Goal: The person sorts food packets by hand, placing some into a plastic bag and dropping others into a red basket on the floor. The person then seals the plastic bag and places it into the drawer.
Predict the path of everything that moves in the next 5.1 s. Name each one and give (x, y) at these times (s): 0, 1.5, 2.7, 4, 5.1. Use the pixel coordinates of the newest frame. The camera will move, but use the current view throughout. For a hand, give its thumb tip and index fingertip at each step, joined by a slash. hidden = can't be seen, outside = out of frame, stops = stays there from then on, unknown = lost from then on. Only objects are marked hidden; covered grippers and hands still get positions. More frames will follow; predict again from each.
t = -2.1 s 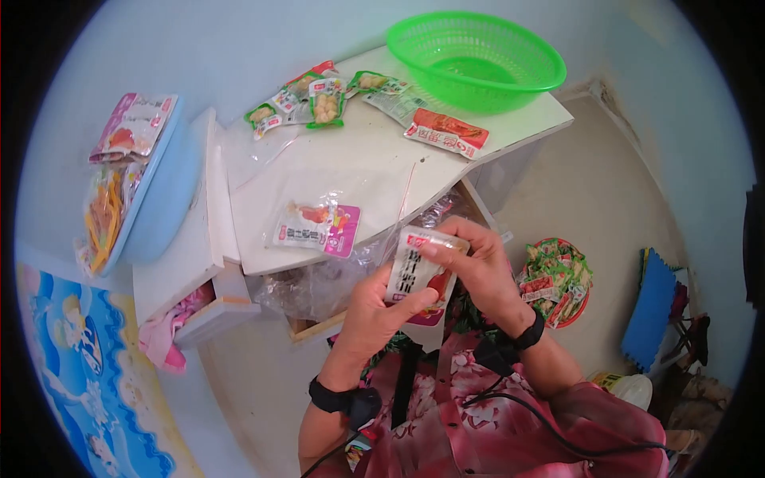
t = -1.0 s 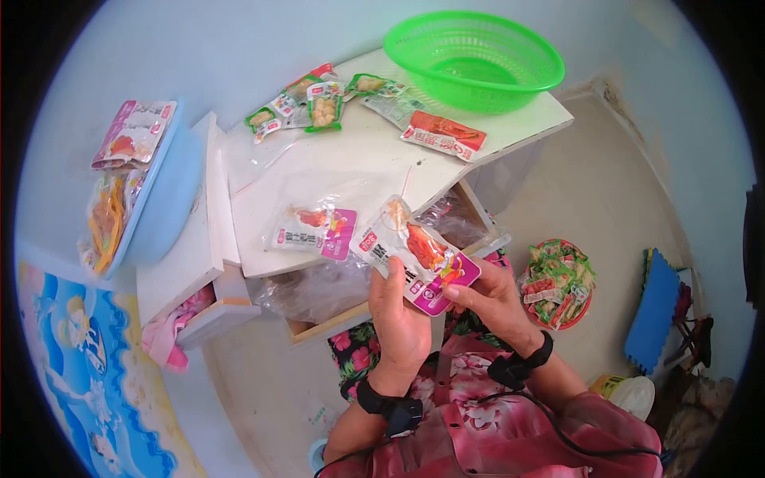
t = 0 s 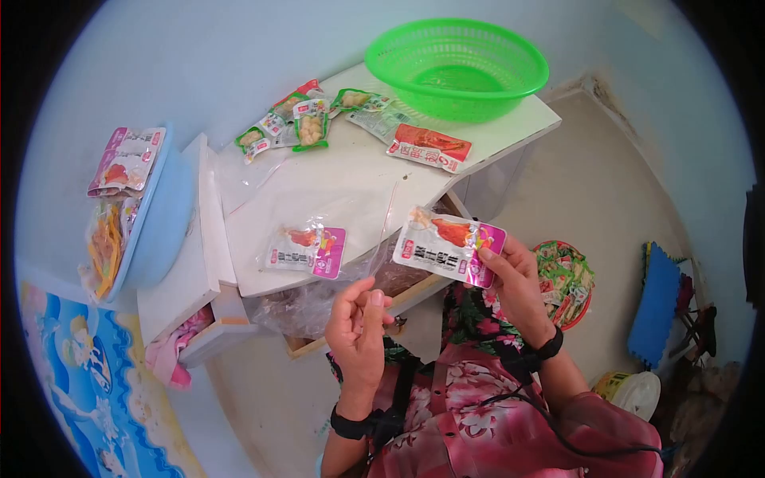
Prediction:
white and purple snack packet: (449, 246) (427, 275) (366, 228) (314, 200) (314, 200)
white and purple snack packet: (380, 122) (380, 122) (380, 122) (380, 122) (354, 121)
clear plastic zip bag: (329, 229) (329, 229) (325, 229) (322, 215) (325, 213)
left hand: (377, 296)/(373, 279) (401, 283)/(402, 263) (368, 251)/(371, 231) (312, 257)/(284, 218) (343, 245)/(322, 214)
right hand: (487, 247)/(475, 236) (465, 277)/(457, 267) (392, 217)/(384, 212) (347, 191)/(348, 181) (366, 117)/(368, 114)

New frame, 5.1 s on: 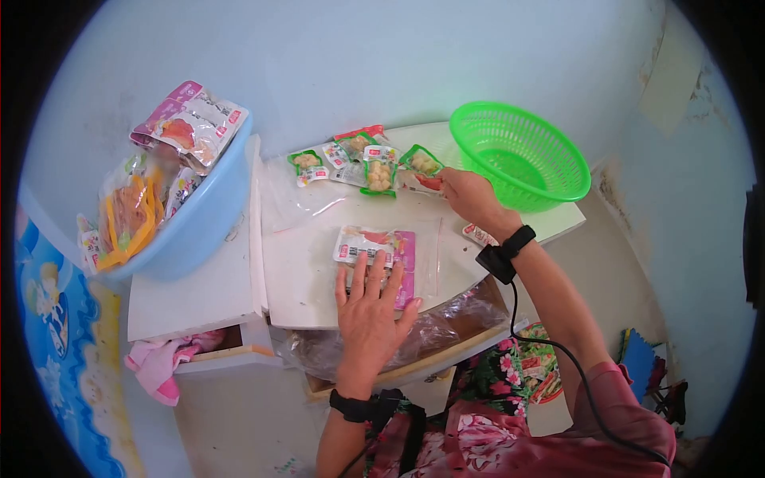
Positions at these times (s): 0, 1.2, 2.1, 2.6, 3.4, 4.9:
white and purple snack packet: (375, 247) (375, 247) (375, 247) (375, 247) (366, 256) (408, 269)
white and purple snack packet: (380, 284) (380, 284) (380, 284) (380, 284) (363, 296) hidden
white and purple snack packet: (428, 183) (445, 337) (487, 314) (476, 280) (416, 278) (390, 301)
clear plastic zip bag: (388, 263) (388, 263) (388, 263) (389, 261) (388, 275) (416, 290)
left hand: (416, 301)/(400, 267) (442, 340)/(435, 323) (468, 323)/(447, 305) (437, 296)/(434, 293) (456, 309)/(451, 303) (352, 288)/(348, 279)
right hand: (446, 185)/(446, 181) (467, 339)/(456, 335) (512, 322)/(502, 314) (504, 284)/(494, 280) (452, 276)/(445, 280) (479, 249)/(474, 260)

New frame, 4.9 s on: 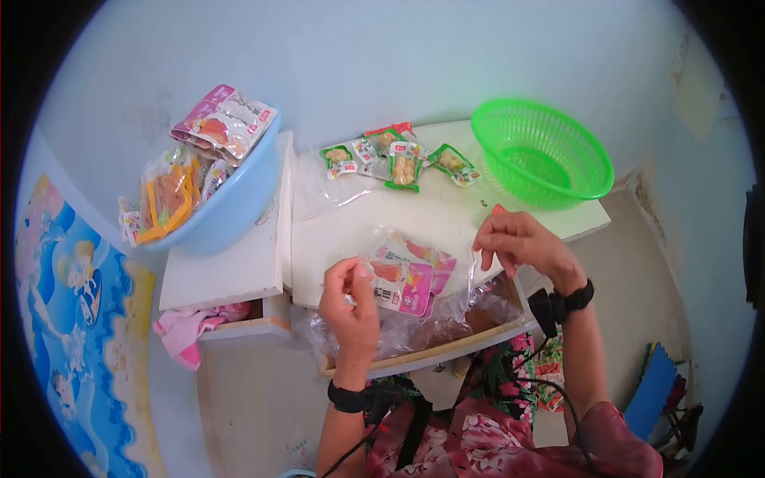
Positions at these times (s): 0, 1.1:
white and purple snack packet: (418, 257) (403, 249)
white and purple snack packet: (397, 284) (382, 280)
clear plastic zip bag: (424, 277) (406, 271)
left hand: (361, 270)/(359, 261) (336, 267)/(331, 252)
right hand: (483, 240)/(480, 251) (413, 186)/(413, 178)

